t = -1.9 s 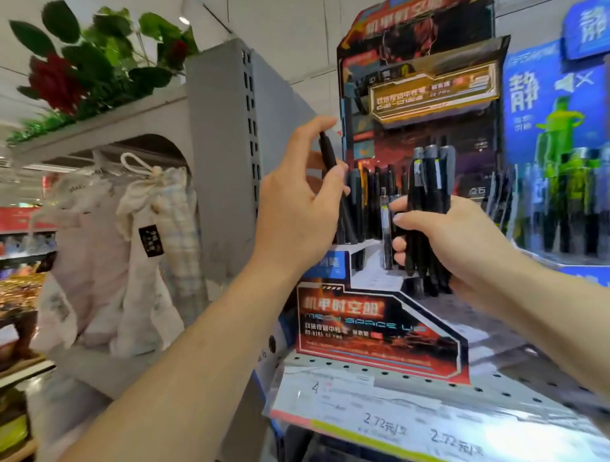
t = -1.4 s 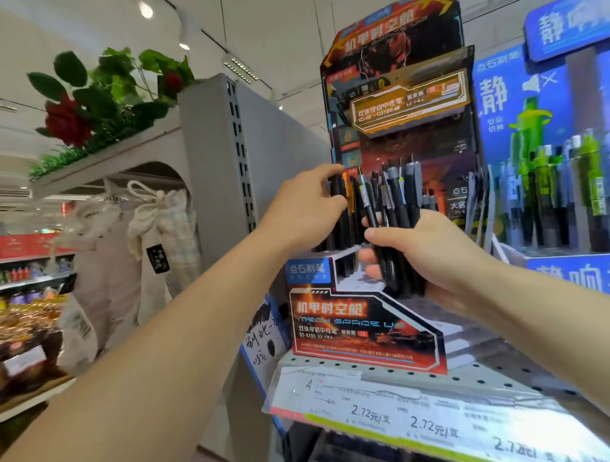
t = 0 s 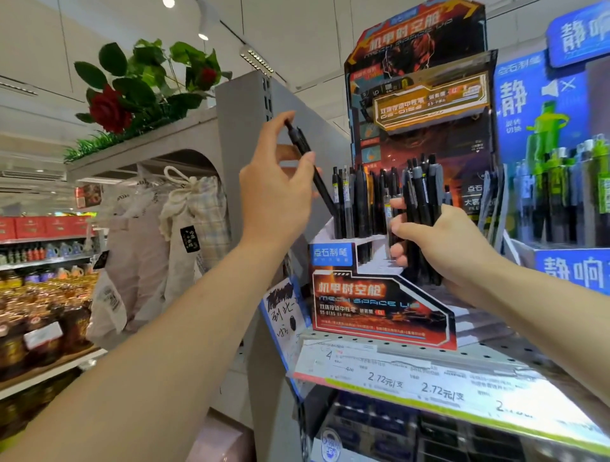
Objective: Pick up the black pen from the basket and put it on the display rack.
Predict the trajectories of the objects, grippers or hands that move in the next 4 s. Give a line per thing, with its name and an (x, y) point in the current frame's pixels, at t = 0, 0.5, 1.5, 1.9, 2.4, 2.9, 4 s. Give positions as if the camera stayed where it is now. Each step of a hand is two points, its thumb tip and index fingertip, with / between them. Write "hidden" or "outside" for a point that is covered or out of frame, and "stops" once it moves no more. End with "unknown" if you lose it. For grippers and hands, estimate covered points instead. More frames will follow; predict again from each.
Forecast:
bunch of black pens: (422, 217) (415, 225) (413, 229) (411, 232) (412, 229) (415, 226) (409, 226)
black pen: (313, 171) (322, 196) (332, 199) (335, 198) hidden hidden hidden
black pen: hidden hidden hidden hidden (380, 219) (327, 174) (342, 187)
left hand: (309, 151)/(290, 110) (319, 170)/(308, 137) (337, 201)/(332, 152) (338, 206)/(331, 156) (377, 194)/(365, 165) (305, 144)/(278, 119) (340, 158)/(338, 126)
right hand: (393, 224)/(387, 208) (391, 232)/(389, 223) (387, 241)/(376, 222) (382, 240)/(386, 245) (380, 240)/(388, 243) (380, 233)/(373, 238) (379, 232)/(368, 232)

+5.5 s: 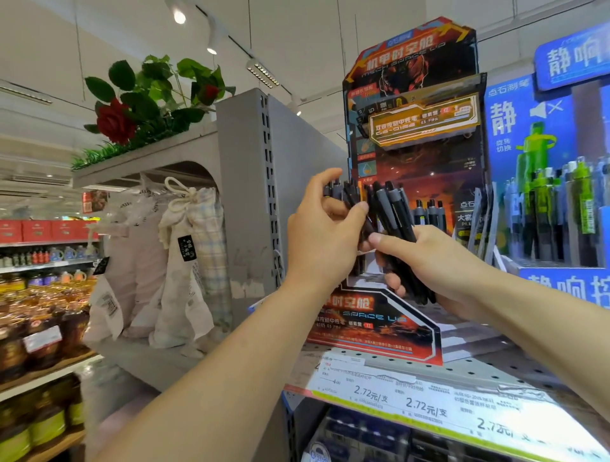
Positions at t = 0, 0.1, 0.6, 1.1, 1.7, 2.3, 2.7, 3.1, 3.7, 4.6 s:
bunch of black pens: (397, 238) (395, 234) (395, 235) (393, 238) (396, 243) (397, 241) (397, 217) (390, 219) (393, 220) (383, 215)
black pen: (364, 221) (358, 219) (331, 208) (331, 201) (343, 189) (352, 206) hidden hidden hidden hidden
black pen: hidden hidden hidden hidden hidden hidden (363, 212) (301, 184) (318, 206) (319, 209)
left hand: (361, 197)/(345, 167) (348, 191)/(328, 161) (326, 176)/(319, 158) (327, 159)/(328, 136) (353, 178)/(349, 142) (357, 201)/(351, 165) (372, 196)/(366, 174) (286, 155)/(269, 137) (317, 166)/(312, 140) (335, 192)/(325, 171)
right hand: (365, 233)/(361, 251) (364, 226)/(357, 251) (374, 208)/(359, 225) (370, 214)/(357, 226) (373, 225)/(372, 238) (378, 221)/(376, 233) (368, 219)/(371, 226) (372, 209)/(372, 221) (377, 211)/(372, 219) (369, 211)/(363, 216)

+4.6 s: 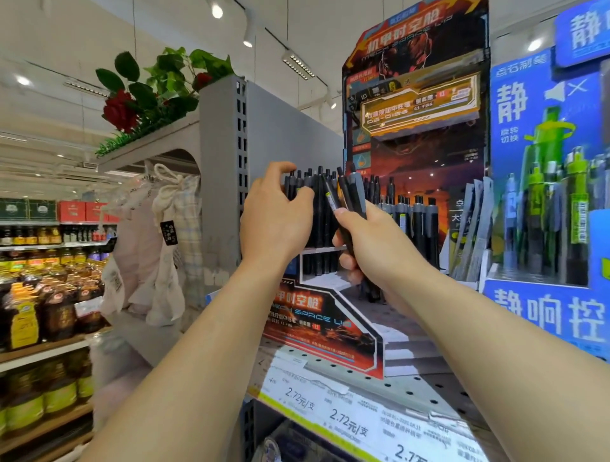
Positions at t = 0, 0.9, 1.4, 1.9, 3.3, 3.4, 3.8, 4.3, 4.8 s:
bunch of black pens: (351, 210) (332, 211) (341, 217) (342, 214) (328, 211) (324, 212) (327, 214) hidden hidden
black pen: hidden (305, 219) (263, 202) (276, 196) (290, 199) (290, 197) (290, 198) hidden hidden
left hand: (305, 183)/(298, 161) (295, 189)/(284, 167) (244, 165)/(219, 150) (270, 160)/(243, 116) (301, 203)/(294, 156) (303, 205)/(293, 155) (295, 189)/(292, 150) (267, 168)/(254, 140) (277, 157)/(269, 128)
right hand: (337, 204)/(328, 209) (309, 213)/(301, 216) (320, 217)/(320, 242) (322, 212)/(334, 247) (328, 216)/(314, 213) (325, 217)/(313, 212) (328, 220)/(314, 219) (321, 215)/(312, 205) (347, 215)/(331, 204)

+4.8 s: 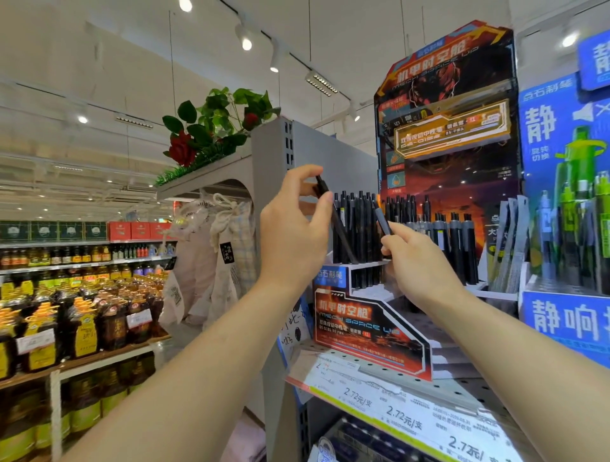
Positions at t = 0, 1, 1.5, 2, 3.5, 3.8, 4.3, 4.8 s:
black pen: (337, 221) (351, 222) hidden hidden hidden hidden hidden hidden
black pen with gray clip: (384, 229) (380, 230) (367, 234) (335, 222) (313, 218) (328, 220) (326, 222) (317, 228)
left hand: (327, 189)/(320, 167) (355, 221)/(357, 182) (348, 209)/(341, 190) (310, 203)/(291, 182) (306, 192)/(298, 164) (333, 211)/(328, 177) (337, 229)/(331, 187) (345, 262)/(319, 196)
right hand: (387, 234)/(371, 224) (386, 236)/(368, 214) (369, 240)/(356, 223) (344, 257)/(354, 222) (336, 280)/(363, 216) (338, 281)/(363, 216) (337, 287)/(367, 219) (369, 327)/(388, 263)

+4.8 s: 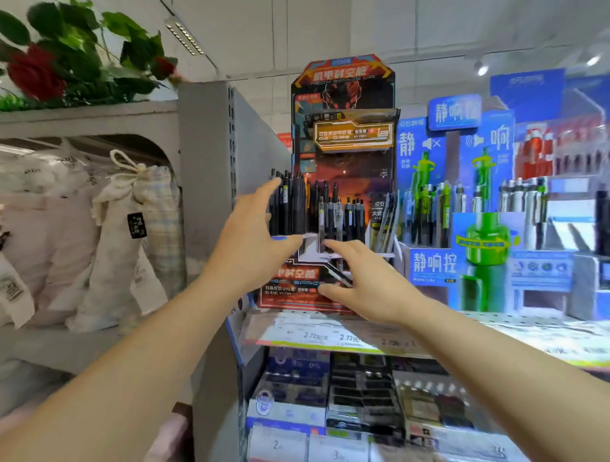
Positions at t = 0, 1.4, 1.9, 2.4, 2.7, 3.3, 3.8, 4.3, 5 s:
left hand: (301, 232)/(277, 173) outside outside outside outside outside outside outside outside
right hand: (316, 283)/(323, 234) outside outside outside outside outside outside outside outside

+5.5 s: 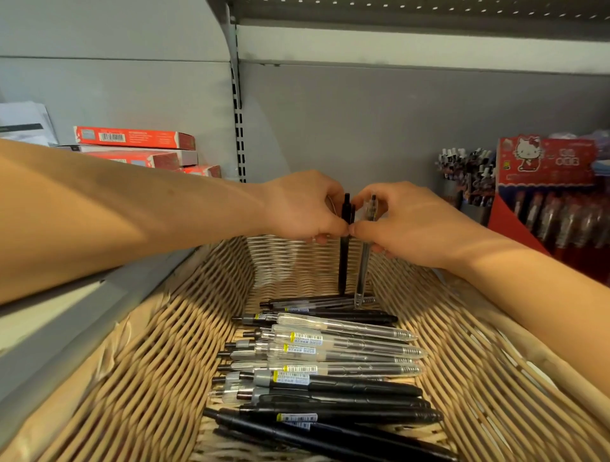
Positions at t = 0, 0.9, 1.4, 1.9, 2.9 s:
clear gray pen: (365, 251) (369, 255) (379, 249) (378, 255) (379, 258)
black pen: (344, 244) (354, 250) (371, 238) (366, 241) (370, 252)
black pen: (315, 301) (325, 280) (362, 250) (368, 253) (367, 259)
slim dark pen: (319, 307) (319, 307) (319, 307) (319, 307) (339, 272)
left hand: (347, 231)/(343, 220) (305, 277)/(309, 272) (356, 239)/(361, 228) (350, 234)/(374, 190) (328, 270)/(333, 257)
right hand: (341, 224)/(341, 205) (342, 245)/(347, 245) (351, 239)/(355, 235) (345, 238)/(351, 233) (344, 257)/(351, 253)

